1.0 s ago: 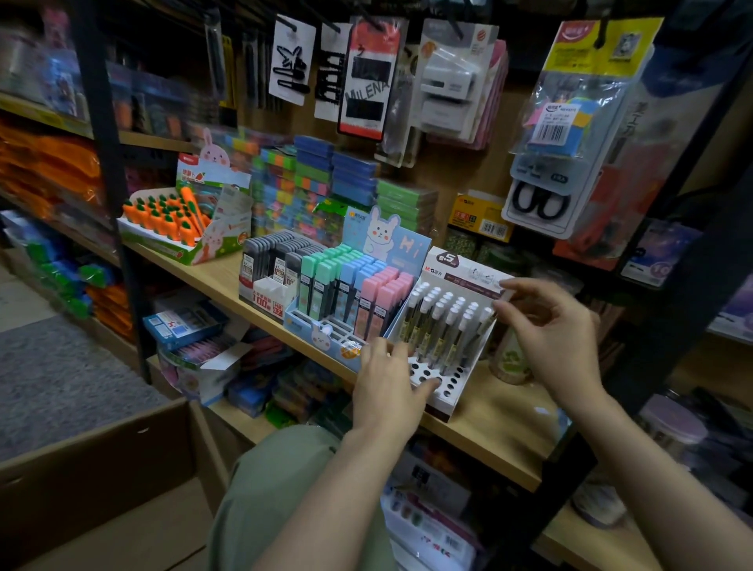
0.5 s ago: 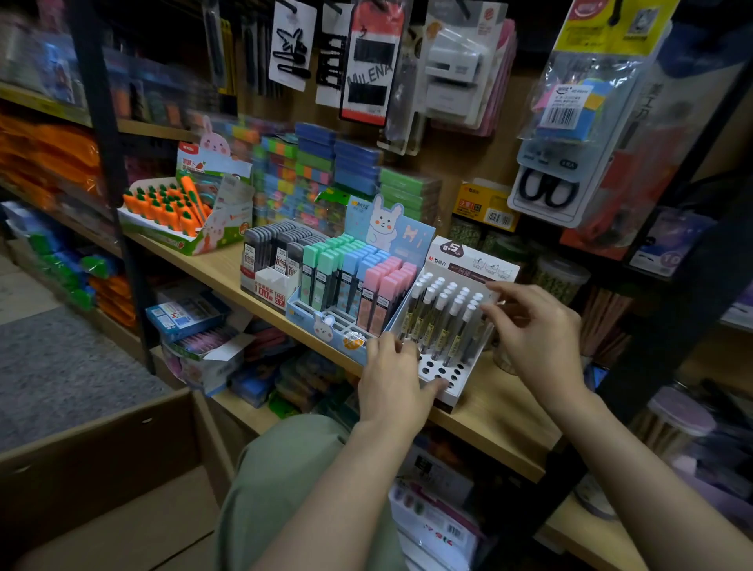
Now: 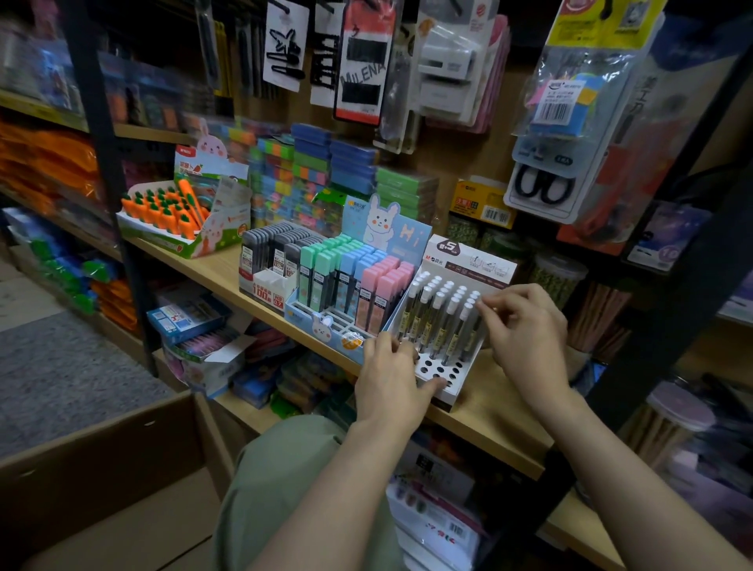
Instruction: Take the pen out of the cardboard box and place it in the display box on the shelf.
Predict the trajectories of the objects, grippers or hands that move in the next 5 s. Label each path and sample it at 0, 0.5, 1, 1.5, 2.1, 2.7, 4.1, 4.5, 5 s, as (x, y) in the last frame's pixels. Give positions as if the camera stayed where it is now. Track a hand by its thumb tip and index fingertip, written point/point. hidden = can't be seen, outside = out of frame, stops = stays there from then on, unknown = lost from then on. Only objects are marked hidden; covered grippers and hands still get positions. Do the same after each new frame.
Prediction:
left hand: (446, 370)/(414, 351) (443, 300)/(450, 258) (439, 314)/(448, 271) (268, 240)/(270, 203) (280, 271)/(290, 245) (266, 246)/(269, 213) (333, 269)/(339, 236) (361, 265)/(367, 229) (371, 290)/(384, 246)
right hand: (480, 306)/(482, 298) (455, 307)/(459, 268) (446, 305)/(451, 271) (302, 219)/(307, 188) (284, 238)/(301, 241) (292, 205)/(298, 217) (334, 255)/(341, 226) (383, 259)/(383, 230) (394, 273)/(396, 237)

